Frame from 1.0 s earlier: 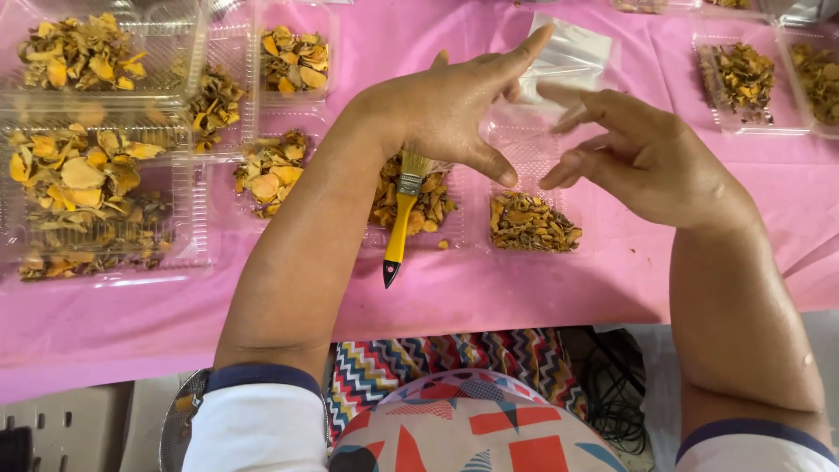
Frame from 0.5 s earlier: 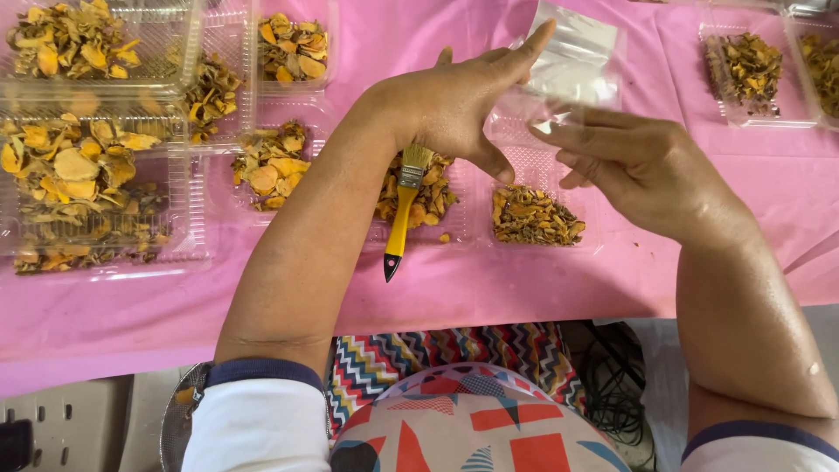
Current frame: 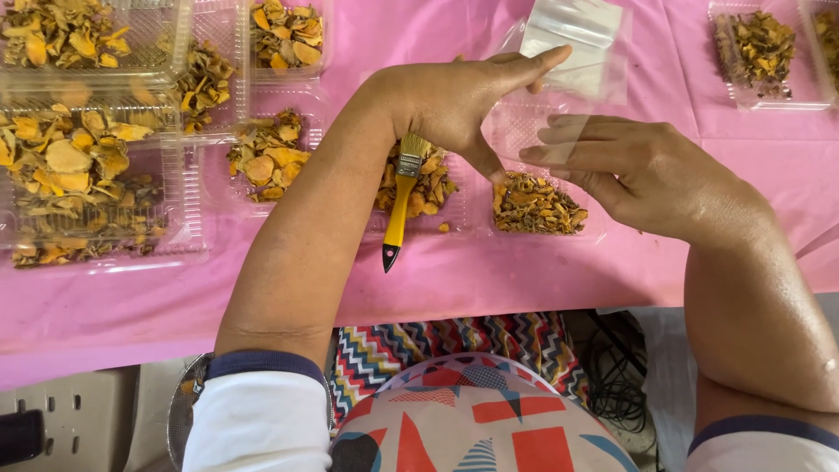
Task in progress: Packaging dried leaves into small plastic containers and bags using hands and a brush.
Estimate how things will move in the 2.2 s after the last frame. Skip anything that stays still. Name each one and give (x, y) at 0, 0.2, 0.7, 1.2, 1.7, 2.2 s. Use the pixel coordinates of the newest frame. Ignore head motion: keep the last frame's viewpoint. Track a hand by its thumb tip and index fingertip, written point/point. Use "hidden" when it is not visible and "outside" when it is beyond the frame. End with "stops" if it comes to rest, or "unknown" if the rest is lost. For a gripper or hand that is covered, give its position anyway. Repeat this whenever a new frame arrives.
small clear plastic bag: (556, 111) (553, 112) (548, 108) (542, 104) (537, 101) (523, 95)
pinch of dried yellow-brown leaves: hidden hidden hidden hidden (541, 197) (589, 135)
left hand: (503, 189)/(567, 47) (501, 184)/(564, 48) (499, 188)/(568, 45) (489, 168)/(562, 35) (459, 142)/(543, 31) (458, 141)/(538, 8)
right hand: (567, 167)/(524, 160) (557, 169)/(534, 141) (550, 173)/(528, 109) (632, 157)/(626, 117) (542, 207)/(523, 189) (593, 142)/(589, 112)

